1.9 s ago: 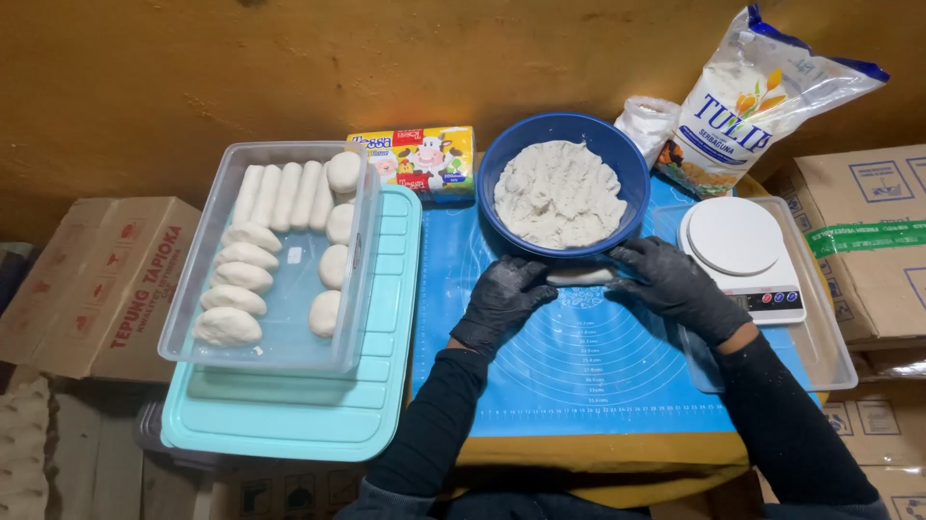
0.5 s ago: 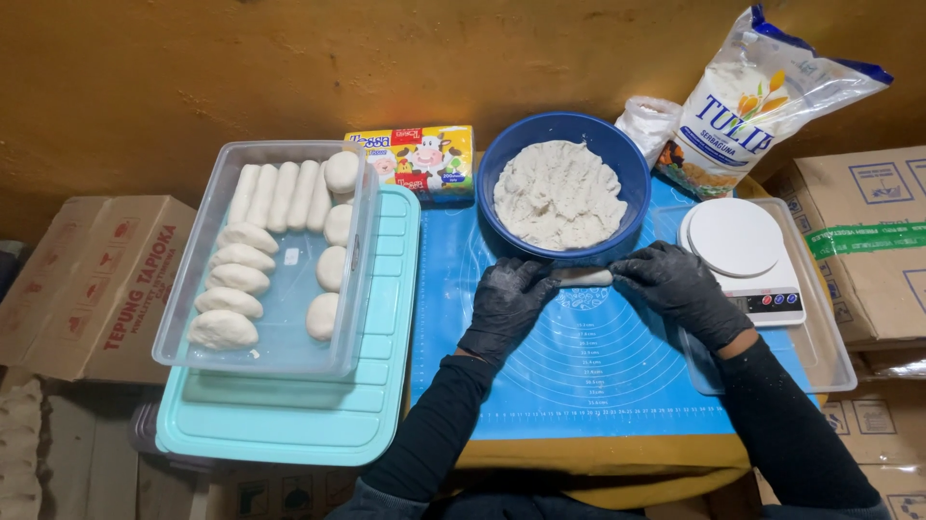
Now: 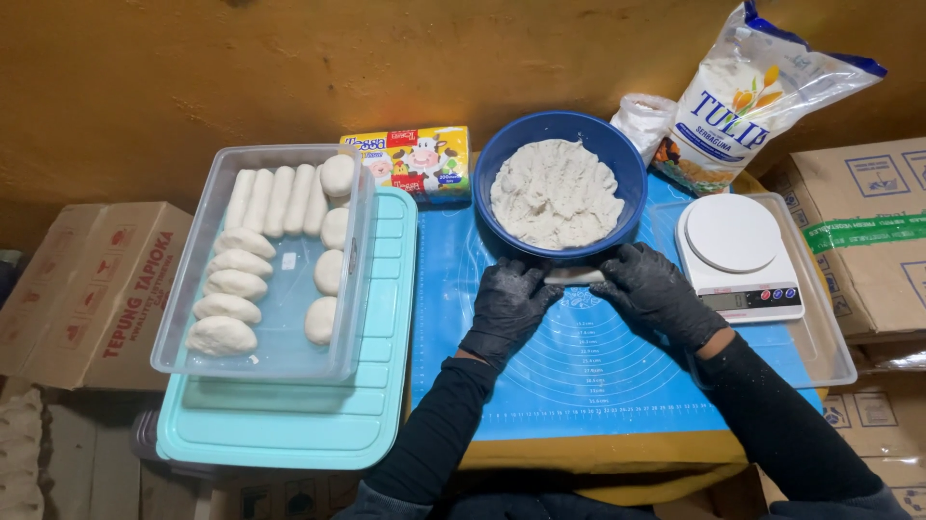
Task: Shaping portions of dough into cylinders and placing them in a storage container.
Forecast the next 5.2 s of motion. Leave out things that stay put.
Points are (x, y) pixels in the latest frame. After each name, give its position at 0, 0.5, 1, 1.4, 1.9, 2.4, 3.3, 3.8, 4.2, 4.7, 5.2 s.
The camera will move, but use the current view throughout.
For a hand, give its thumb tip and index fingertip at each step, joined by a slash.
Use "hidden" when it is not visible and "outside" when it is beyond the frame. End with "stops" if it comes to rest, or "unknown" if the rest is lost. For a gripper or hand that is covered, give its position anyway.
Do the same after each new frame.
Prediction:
right hand: (583, 288)/(597, 275) (595, 292)/(598, 269) (609, 285)/(592, 267) (598, 296)/(588, 285) (613, 278)/(607, 264) (604, 286)/(597, 263) (630, 288)/(596, 262) (623, 287)/(585, 261) (625, 291)/(581, 265) (623, 289)/(578, 265) (605, 293)/(601, 269)

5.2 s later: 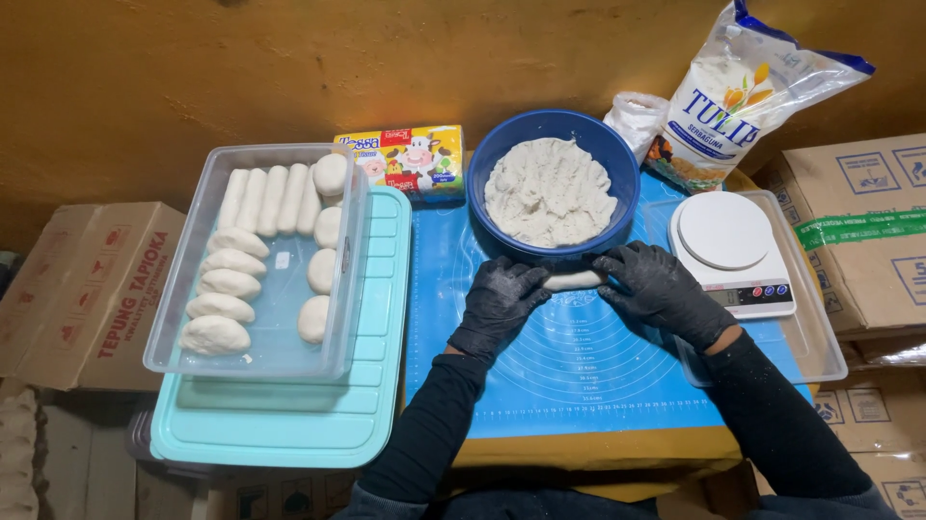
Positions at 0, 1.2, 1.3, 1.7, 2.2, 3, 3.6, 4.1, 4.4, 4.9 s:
white dough cylinder: (572, 280) (567, 286) (567, 294) (571, 297) (576, 311) stops
left hand: (551, 293)/(546, 276) (562, 302)/(553, 286) (556, 299)/(549, 298) (557, 296)/(552, 289) (563, 310)/(563, 288) (560, 325)/(563, 303) (553, 324)/(545, 307) (547, 313)/(540, 307) (548, 315)/(542, 308) (551, 318)/(552, 302)
right hand: (599, 289)/(595, 265) (584, 302)/(577, 284) (587, 304)/(581, 293) (590, 299)/(582, 286) (582, 326)/(567, 286) (585, 323)/(577, 298) (599, 326)/(593, 300) (602, 322)/(590, 299) (602, 321)/(591, 302) (617, 304)/(606, 299)

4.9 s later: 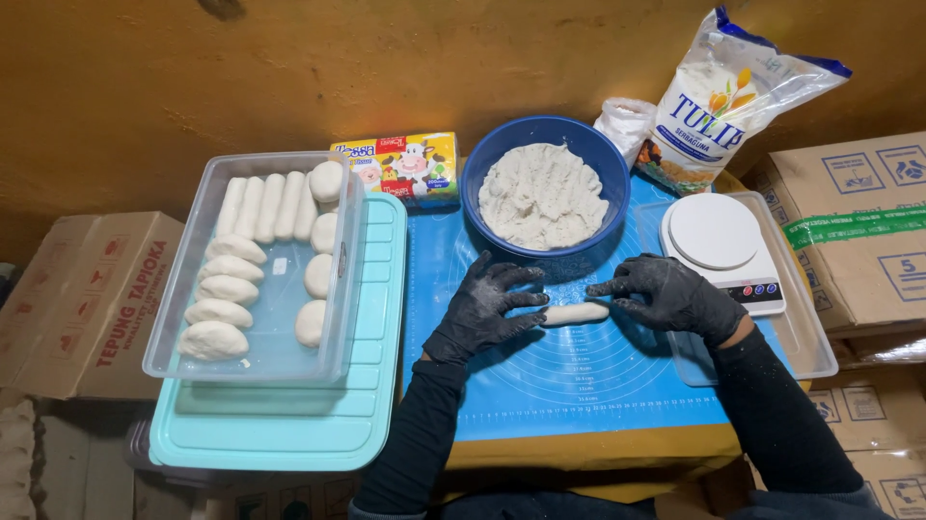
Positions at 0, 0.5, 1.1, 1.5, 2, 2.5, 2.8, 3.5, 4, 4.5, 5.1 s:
white dough cylinder: (574, 313) (577, 313) (572, 314) (573, 317) (586, 315) (596, 343) (599, 353) (123, 218) (203, 183) stops
left hand: (546, 320)/(547, 304) (544, 314)/(544, 308) (544, 334)/(549, 294) (560, 338)/(556, 289) (598, 341)/(588, 292) (595, 347)/(583, 324) (597, 356)/(590, 342) (241, 165)/(222, 150) (240, 175)/(217, 161) (234, 182)/(207, 178) (241, 186)/(207, 180)
right hand: (611, 305)/(600, 301) (613, 301)/(595, 302) (619, 292)/(606, 288) (612, 306)/(600, 308) (609, 278)/(597, 265) stops

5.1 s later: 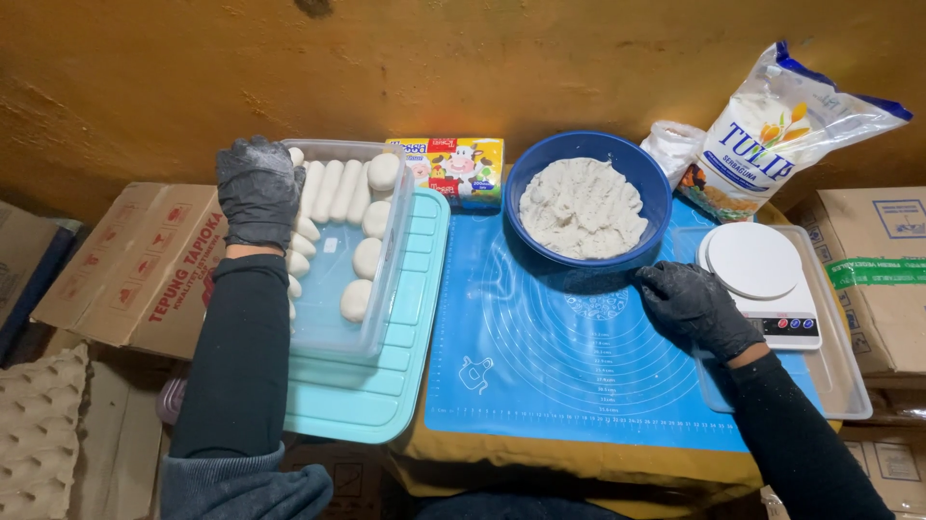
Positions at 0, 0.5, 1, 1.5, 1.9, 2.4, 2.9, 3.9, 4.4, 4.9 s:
left hand: (306, 167)/(277, 159) (290, 143)/(269, 170) (296, 170)/(289, 165) (287, 188)/(287, 158) (296, 176)/(301, 155) (315, 140)/(285, 79) (587, 127)/(545, 65) (563, 238)/(559, 201) (577, 243)/(558, 234) (582, 245)/(553, 247)
right hand: (640, 291)/(637, 279) (639, 290)/(637, 279) (639, 288)/(638, 277) (641, 287)/(640, 278) (642, 287)/(640, 278) (643, 282)/(637, 276) (645, 286)/(639, 280) (623, 197)/(611, 173) (555, 165)/(561, 161) (542, 174)/(559, 173)

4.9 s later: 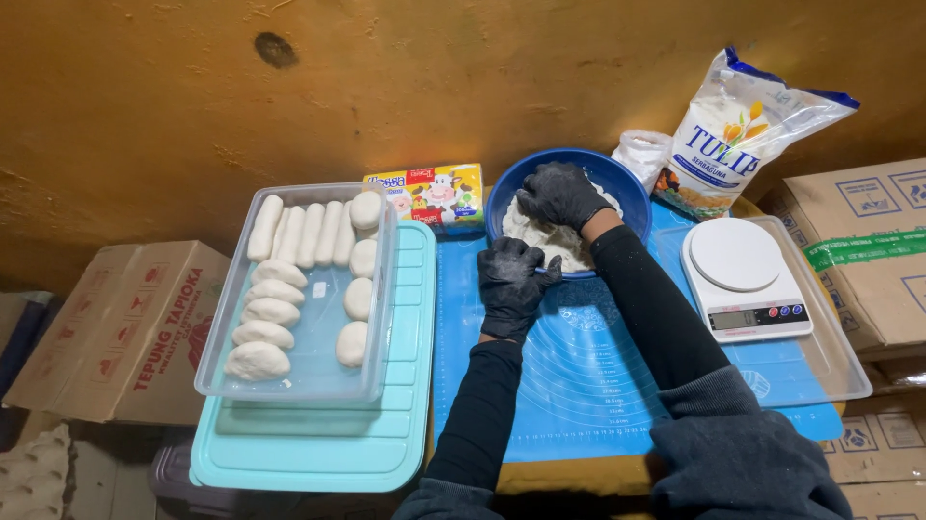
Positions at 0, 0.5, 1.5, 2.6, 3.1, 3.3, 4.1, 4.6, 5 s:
rough lump of dough: hidden hidden (555, 239) (577, 248) (554, 227) (558, 226) (587, 240) (589, 249) (641, 210)
left hand: (565, 261)/(537, 266) (561, 257)/(536, 260) (563, 265)/(536, 261) (592, 254)/(578, 211) (554, 237)/(537, 206) (554, 236)/(538, 210) (578, 251)/(577, 217) (582, 257)/(583, 235) (529, 223)/(520, 211)
right hand: (517, 195)/(533, 191) (518, 210)/(531, 203) (545, 245)/(565, 239) (592, 270)/(581, 249) (642, 234)/(631, 219) (613, 242)/(610, 213) (609, 245)/(619, 218) (610, 242)/(617, 229) (647, 203)/(661, 191)

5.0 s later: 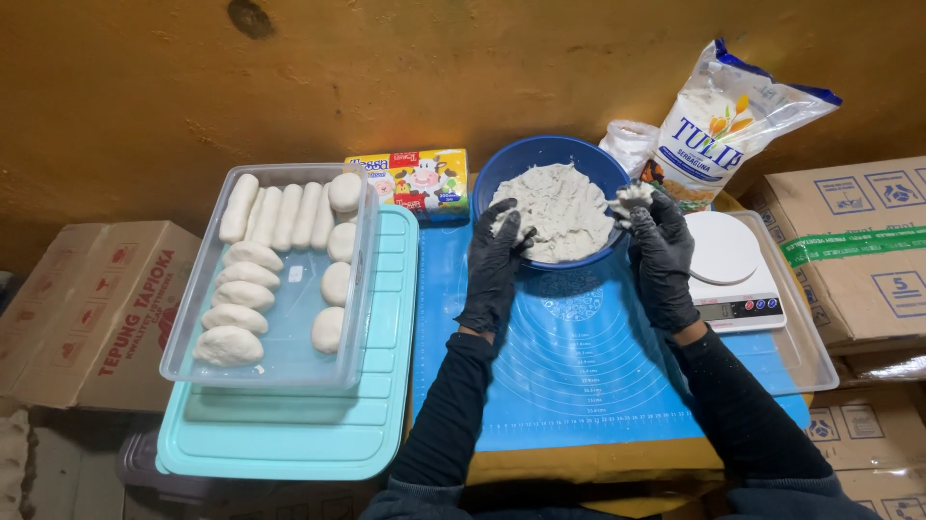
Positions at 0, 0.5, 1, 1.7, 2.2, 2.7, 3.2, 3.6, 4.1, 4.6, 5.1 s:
rough lump of dough: (631, 202) (558, 228) (558, 245) (566, 230) (563, 236) (566, 237) (707, 182) (720, 232) (716, 244) stops
left hand: (518, 213)/(509, 200) (558, 235)/(535, 198) (561, 237)/(548, 219) (538, 225)/(534, 197) (574, 249)/(544, 201) (576, 249)/(560, 215) (545, 248)/(545, 238) stops
right hand: (638, 196)/(651, 184) (582, 240)/(584, 221) (573, 254)/(584, 220) (590, 231)/(611, 202) (554, 267)/(572, 216) (572, 252)/(592, 217) (711, 194)/(731, 167) (708, 240)/(732, 214) (720, 244)/(732, 218) (858, 191)/(837, 198) (886, 216)/(851, 214)

